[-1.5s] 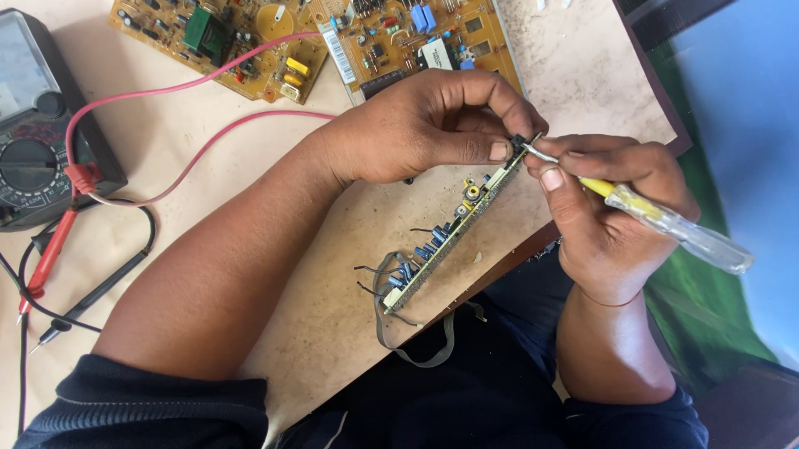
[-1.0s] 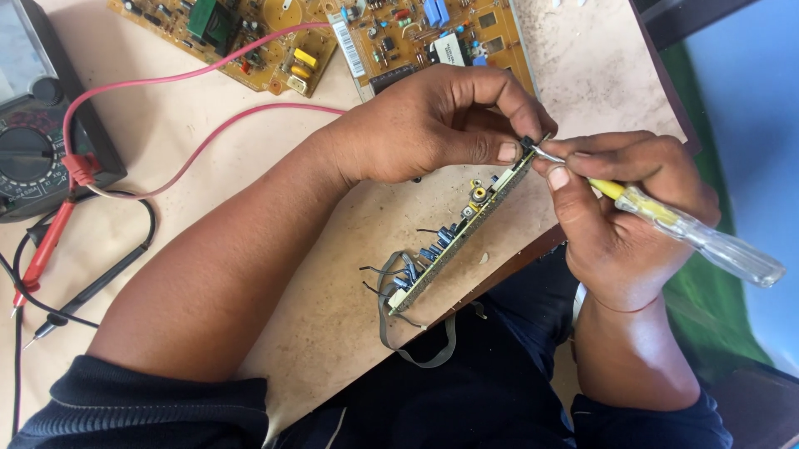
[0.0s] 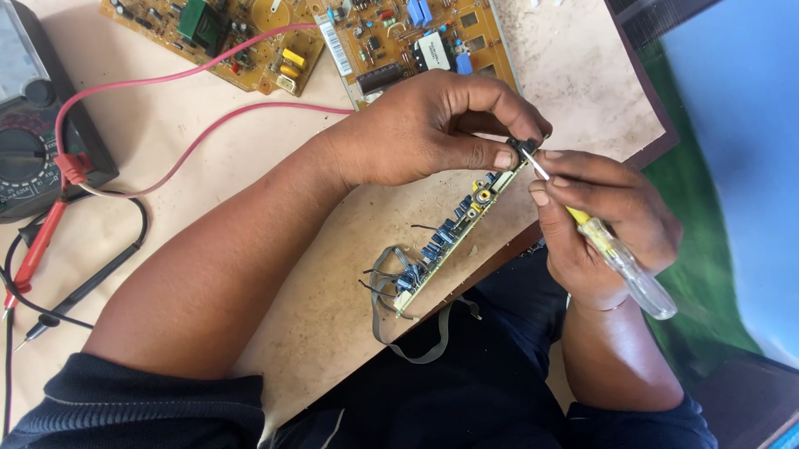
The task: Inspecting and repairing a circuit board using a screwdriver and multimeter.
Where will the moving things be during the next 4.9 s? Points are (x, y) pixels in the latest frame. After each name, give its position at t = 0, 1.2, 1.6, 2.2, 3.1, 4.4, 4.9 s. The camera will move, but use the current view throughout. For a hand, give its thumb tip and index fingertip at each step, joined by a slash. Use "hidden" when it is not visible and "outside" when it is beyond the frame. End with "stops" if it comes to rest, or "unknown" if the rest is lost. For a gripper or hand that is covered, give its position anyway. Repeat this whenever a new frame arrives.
green circuit board with ribbon cables: (464, 229) (473, 230) (470, 235) (474, 226) (474, 226) (474, 232) (479, 194)
clear and yellow screwdriver: (599, 237) (646, 209) (659, 204) (645, 213) (658, 238) (639, 141) (666, 212)
left hand: (509, 167)/(527, 145) (515, 171)/(528, 143) (518, 173)/(528, 149) (519, 163)/(531, 141) (517, 164)/(529, 145) (521, 172)/(536, 152) (518, 130)/(534, 109)
right hand: (532, 184)/(568, 193) (568, 175)/(600, 168) (572, 178)/(599, 173) (571, 180)/(606, 172) (589, 188)/(611, 178) (545, 170)/(540, 173) (621, 169)/(643, 143)

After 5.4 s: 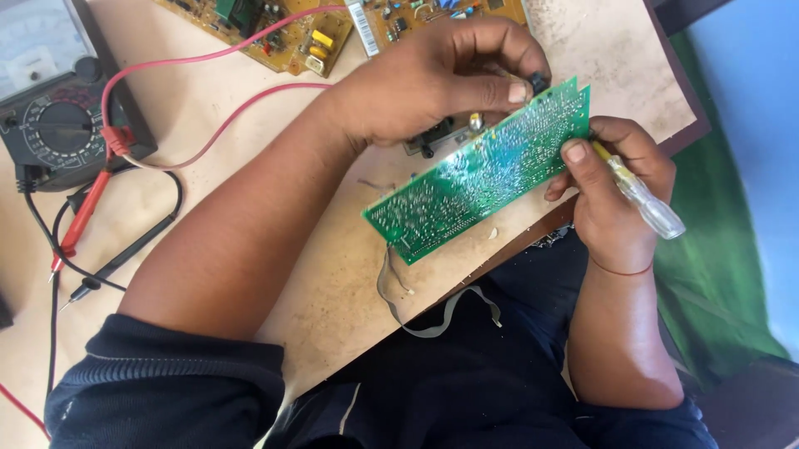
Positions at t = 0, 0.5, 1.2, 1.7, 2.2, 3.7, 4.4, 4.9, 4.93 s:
green circuit board with ribbon cables: (484, 171) (480, 168) (469, 170) (468, 166) (544, 217) (467, 169) stops
clear and yellow screwdriver: (632, 187) (619, 183) (607, 181) (603, 184) (660, 169) (547, 217) (511, 206) (519, 184) (518, 184)
left hand: (517, 98)/(537, 86) (507, 55)/(524, 33) (550, 99)/(571, 61) (557, 209)/(578, 148) (497, 203)/(505, 185) (435, 173)/(469, 125) (442, 172)/(475, 129) (438, 172)/(448, 143) (437, 169)/(447, 141)
right hand: (572, 152)/(582, 133) (567, 152)/(577, 133) (554, 157)/(565, 140) (551, 160)/(562, 140) (627, 194)/(625, 154) (488, 200)/(513, 191) (454, 192)/(475, 179) (463, 170)/(483, 169) (463, 170)/(482, 167)

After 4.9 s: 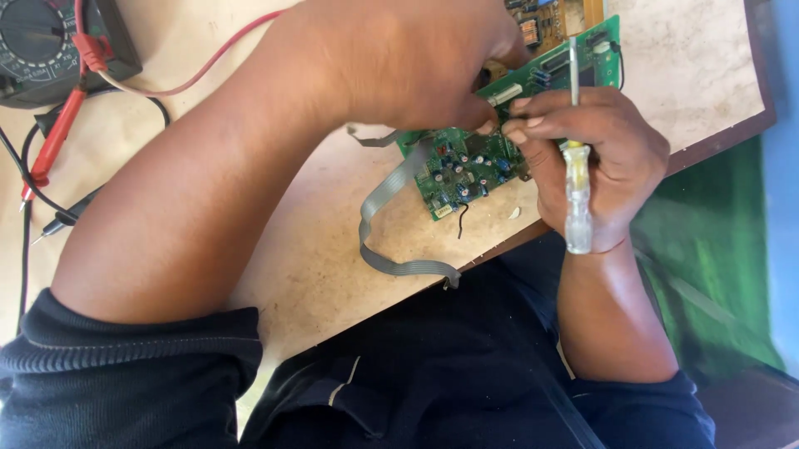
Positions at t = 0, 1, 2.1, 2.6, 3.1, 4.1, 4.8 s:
green circuit board with ribbon cables: (512, 120) (521, 113) (518, 117) (518, 114) (517, 115) (521, 105) (519, 113)
clear and yellow screwdriver: (577, 155) (578, 133) (576, 131) (563, 135) (559, 131) (590, 121) (569, 122)
left hand: (472, 122)/(490, 84) (491, 103)/(495, 85) (488, 112)/(491, 98) (487, 94)/(484, 93) (499, 82)/(492, 83) (432, 129)/(428, 59) (410, 103)/(406, 98)
right hand: (506, 127)/(534, 127) (517, 122)/(548, 111) (530, 127)/(548, 104) (508, 135)/(530, 117) (511, 124)/(526, 108) (538, 115)/(557, 94) (518, 113)/(534, 91)

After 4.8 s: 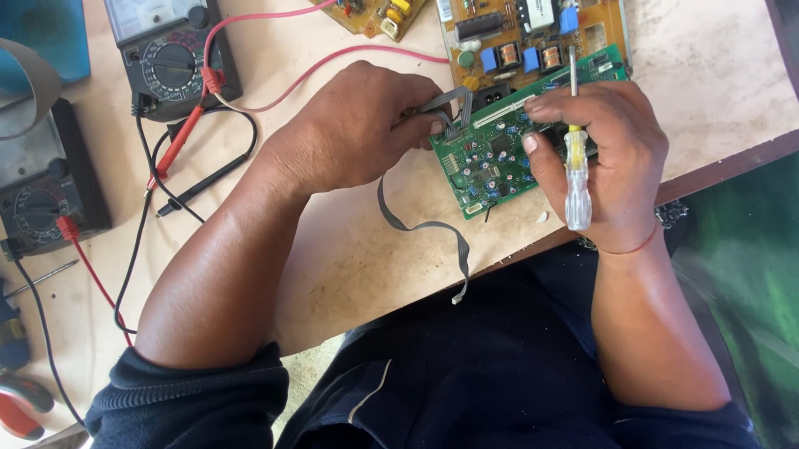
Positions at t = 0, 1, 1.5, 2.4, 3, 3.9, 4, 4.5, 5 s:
green circuit board with ribbon cables: (529, 135) (531, 135) (551, 126) (498, 147) (594, 129) (466, 202) (468, 201) (462, 208) (460, 205)
clear and yellow screwdriver: (576, 142) (573, 148) (661, 201) (632, 156) (641, 142) (731, 232) (728, 261) (617, 298) (632, 252)
left hand: (432, 126)/(430, 122) (446, 138)/(439, 134) (468, 119)/(458, 128) (489, 96)/(517, 46) (569, 171)/(621, 123) (565, 181)/(553, 161) (563, 181)/(548, 164) (560, 183)/(544, 169) (561, 173)/(544, 157)
right hand: (529, 135)/(541, 115) (515, 146)/(535, 114) (548, 218)/(606, 152) (556, 142)/(586, 107) (582, 144)/(621, 59) (676, 204)/(682, 151) (673, 231)/(663, 192) (572, 280)/(598, 252) (649, 255)/(633, 224)

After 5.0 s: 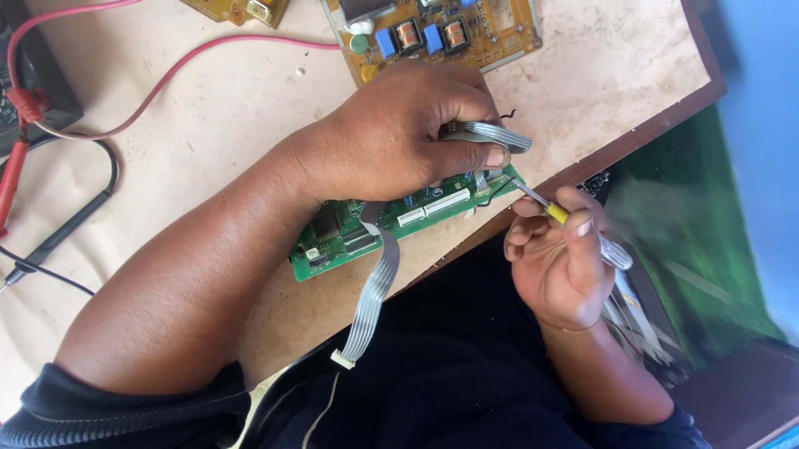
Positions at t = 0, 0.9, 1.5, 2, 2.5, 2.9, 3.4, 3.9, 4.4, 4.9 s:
green circuit board with ribbon cables: (399, 210) (398, 206) (399, 207) (402, 223) (375, 232) stops
clear and yellow screwdriver: (569, 222) (626, 156) (611, 262) (555, 259) (542, 262) (552, 254) (558, 250) (551, 266) (537, 247) (552, 246)
left hand: (497, 163)/(477, 146) (492, 157)/(477, 141) (494, 159)/(482, 151) (477, 181)/(485, 164) (488, 177)/(482, 160) (485, 179)/(484, 160) (489, 180)/(487, 160) (493, 181)/(488, 161) (487, 185)/(487, 165) (493, 187)/(486, 167)
right hand: (584, 223)/(567, 194) (550, 140)/(598, 127) (569, 250)/(567, 215) (518, 256)/(525, 222) (513, 247)/(523, 237) (526, 247)/(530, 233) (533, 244)/(535, 229) (516, 270)/(525, 238) (534, 271)/(533, 223) (558, 265)/(528, 214)

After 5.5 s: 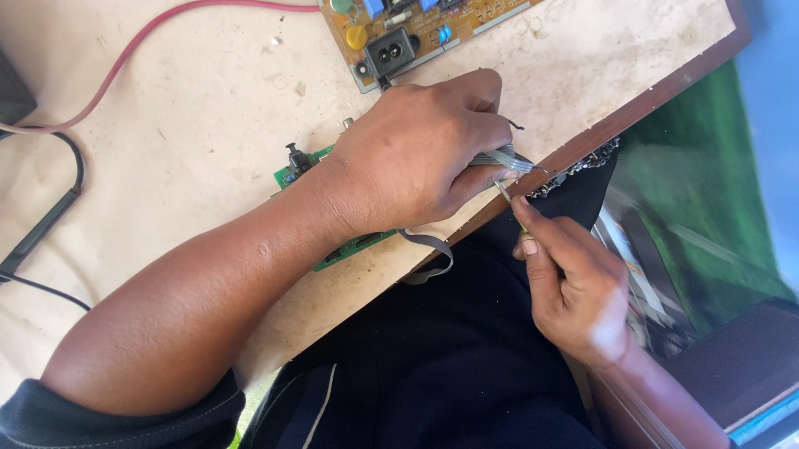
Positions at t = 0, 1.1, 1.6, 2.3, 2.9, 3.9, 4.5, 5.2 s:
left hand: (485, 170)/(482, 151) (481, 163)/(480, 142) (482, 164)/(485, 139) (484, 160)/(484, 136) (486, 157)/(485, 134) (489, 158)/(489, 134) stops
right hand: (530, 242)/(516, 203) (523, 232)/(513, 197) (523, 231)/(514, 196) (535, 237)/(515, 194) (519, 227)/(509, 193) (530, 228)/(519, 190) stops

